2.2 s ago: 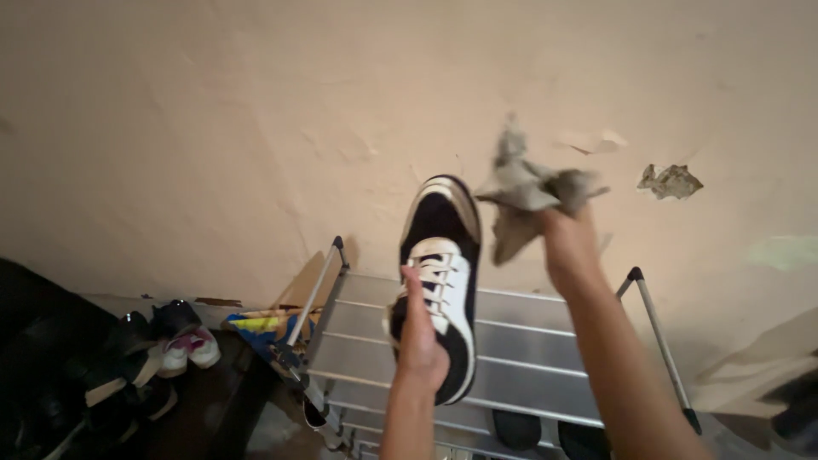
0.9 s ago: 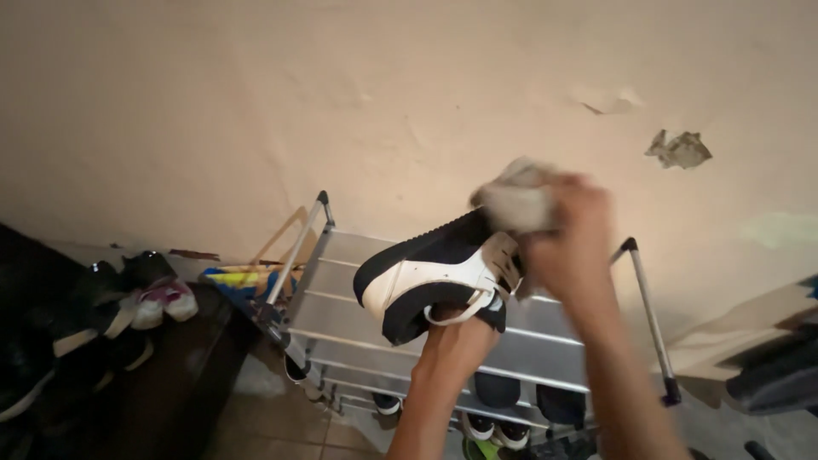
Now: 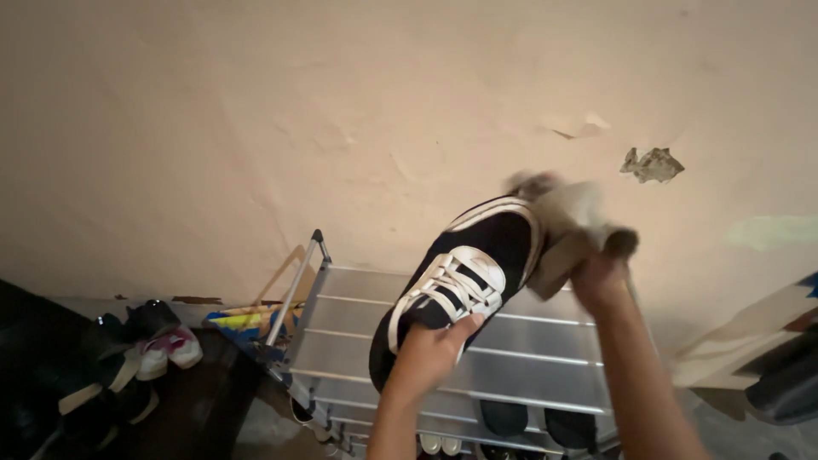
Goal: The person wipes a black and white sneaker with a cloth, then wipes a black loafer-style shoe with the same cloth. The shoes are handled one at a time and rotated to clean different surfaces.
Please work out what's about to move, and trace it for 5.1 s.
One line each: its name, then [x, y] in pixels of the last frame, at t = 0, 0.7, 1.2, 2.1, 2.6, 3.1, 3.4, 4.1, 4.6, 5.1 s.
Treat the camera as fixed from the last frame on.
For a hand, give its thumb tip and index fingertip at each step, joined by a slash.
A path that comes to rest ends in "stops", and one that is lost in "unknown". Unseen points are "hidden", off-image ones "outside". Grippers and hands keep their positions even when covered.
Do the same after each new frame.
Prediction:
black and white sneaker: [460, 275] [470, 295] [423, 305] outside outside [363, 452] [362, 452] [364, 431] hidden hidden
grey-beige cloth: [569, 230] [568, 257] [561, 291] outside outside [437, 457] [431, 448] outside outside outside
left hand: [477, 320]/[474, 305] [450, 331]/[456, 310] [377, 280]/[401, 268] outside outside [381, 433]/[379, 441] [375, 418]/[375, 416] [374, 438]/[365, 427] outside outside
right hand: [552, 231]/[563, 185] [568, 197]/[551, 197] [596, 265]/[562, 256] outside outside [432, 453]/[430, 456] [428, 441]/[430, 443] [415, 459]/[417, 456] outside outside

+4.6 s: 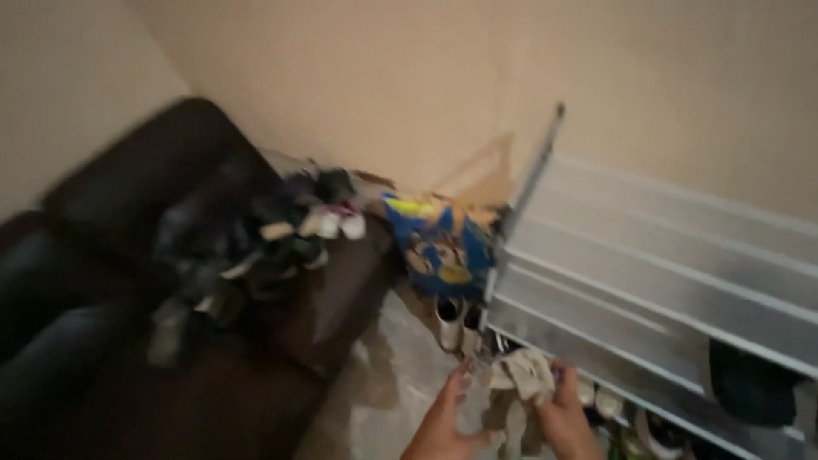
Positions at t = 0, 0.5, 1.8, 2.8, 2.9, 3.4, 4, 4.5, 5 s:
grey-beige cloth: [521, 383] [299, 294] [212, 123] [220, 124] [211, 110] [152, 59] [184, 87] [146, 64] [205, 98]
left hand: [489, 425]/[465, 361] [249, 295]/[229, 291] [90, 137]/[122, 146] [224, 134]/[217, 109] [216, 134]/[216, 113] [117, 42]/[145, 46] [134, 71]/[127, 67] [80, 25]/[89, 38] [195, 98]/[193, 101]
right hand: [531, 391]/[541, 370] [344, 223]/[325, 233] [304, 15]/[307, 33] [228, 88]/[232, 77] [206, 53]/[216, 49] [180, 7]/outside [237, 66]/[240, 46] [172, 7]/[203, 4] [209, 90]/[228, 102]

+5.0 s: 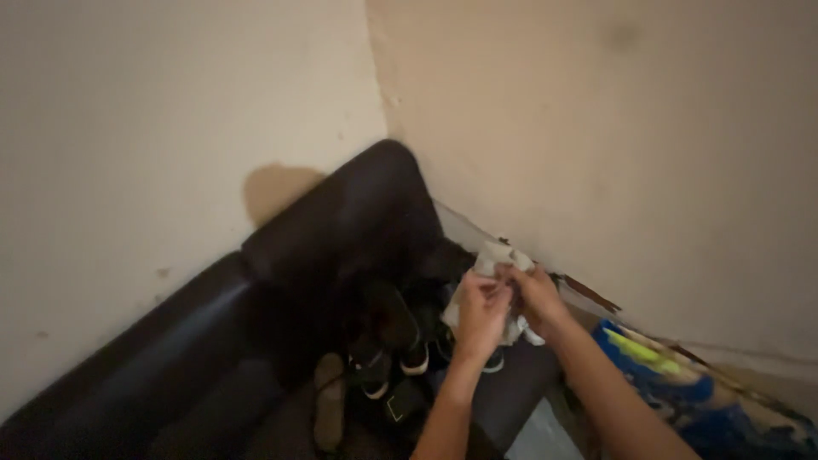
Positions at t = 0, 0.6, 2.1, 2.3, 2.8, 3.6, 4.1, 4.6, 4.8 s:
grey-beige cloth: [496, 275] [449, 329] outside outside hidden hidden hidden hidden hidden
black loafer-style shoe: [367, 364] [374, 347] outside outside hidden hidden hidden hidden hidden
left hand: [506, 289]/[490, 281] [393, 348]/[375, 340] outside outside unknown
right hand: [505, 268]/[498, 266] [423, 360]/[406, 328] outside outside unknown

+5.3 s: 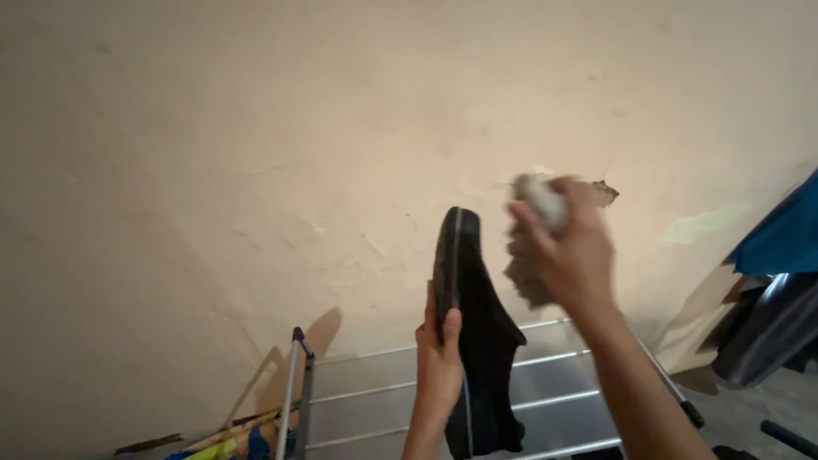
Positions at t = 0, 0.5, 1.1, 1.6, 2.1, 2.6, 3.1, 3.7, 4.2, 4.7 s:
grey-beige cloth: [534, 233] [517, 288] [459, 292] [488, 306] [465, 318] [430, 293] [413, 276] [404, 319] [400, 312] [433, 292]
black loafer-style shoe: [476, 335] [470, 326] [460, 326] [434, 290] [418, 273] [397, 274] [372, 264] [367, 270] [350, 280] [340, 287]
left hand: [454, 306]/[432, 283] [453, 318]/[427, 287] [439, 300]/[426, 280] [410, 293]/[416, 287] [408, 280]/[382, 276] [395, 282]/[364, 280] [383, 275]/[338, 278] [373, 287]/[338, 292] [354, 295]/[318, 300] [319, 303]/[312, 299]
right hand: [516, 207]/[539, 194] [512, 254]/[510, 254] [461, 291]/[456, 272] [455, 346]/[438, 328] [455, 335]/[450, 312] [434, 312]/[433, 286] [428, 294]/[421, 272] [414, 324]/[401, 298] [408, 311]/[399, 286] [433, 286]/[432, 253]

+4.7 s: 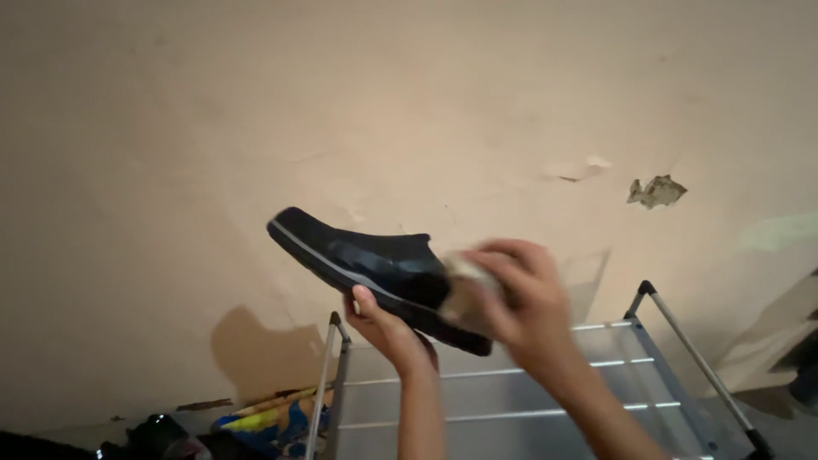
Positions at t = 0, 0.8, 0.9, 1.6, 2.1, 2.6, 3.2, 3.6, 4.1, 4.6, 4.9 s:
grey-beige cloth: [468, 294] [557, 264] [457, 286] [430, 242] [494, 374] [495, 342] [500, 367] [547, 354] [547, 336] [534, 367] [635, 254]
black loafer-style shoe: [378, 276] [462, 307] [452, 301] [429, 277] [432, 302] [426, 297] [460, 296] [478, 308] [516, 315] [569, 277] [556, 310]
left hand: [356, 291]/[352, 285] [436, 296]/[456, 286] [433, 299]/[459, 283] [438, 269]/[419, 259] [390, 284]/[417, 278] [383, 282]/[422, 261] [415, 284]/[459, 264] [453, 289]/[489, 274] [516, 300]/[535, 284] [516, 325]/[539, 328] [511, 340]/[521, 347]
right hand: [469, 288]/[470, 252] [552, 209]/[542, 194] [449, 281]/[487, 196] [439, 252]/[452, 234] [504, 387]/[515, 367] [490, 357]/[508, 335] [481, 386]/[529, 287] [539, 343]/[524, 307] [541, 311]/[542, 320] [535, 355]/[542, 330] [622, 238]/[627, 234]

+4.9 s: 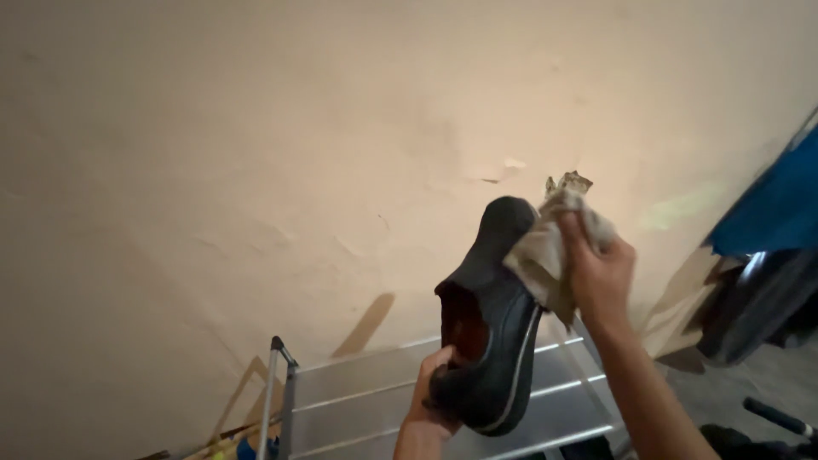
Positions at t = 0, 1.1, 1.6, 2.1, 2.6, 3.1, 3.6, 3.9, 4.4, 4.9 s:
grey-beige cloth: [555, 253] [530, 313] [559, 300] [542, 324] [483, 315] [515, 255] [485, 266] [475, 256] [440, 325] [472, 286]
black loafer-style shoe: [493, 313] [499, 292] [504, 335] [499, 316] [442, 339] [432, 340] [422, 352] [412, 364] [405, 370] [443, 347]
left hand: [455, 349]/[465, 355] [458, 337]/[477, 325] [474, 339]/[467, 299] [441, 311]/[488, 310] [408, 312]/[465, 296] [439, 326]/[476, 317] [462, 337]/[472, 350] [472, 369]/[470, 383] [466, 378]/[464, 385] [393, 338]/[441, 305]
right hand: [542, 240]/[546, 235] [530, 292]/[569, 248] [544, 279]/[549, 269] [532, 303]/[557, 270] [481, 309]/[486, 261] [518, 222]/[520, 214] [448, 265]/[462, 233] [465, 243]/[471, 228] [424, 311]/[420, 266] [482, 259]/[480, 223]

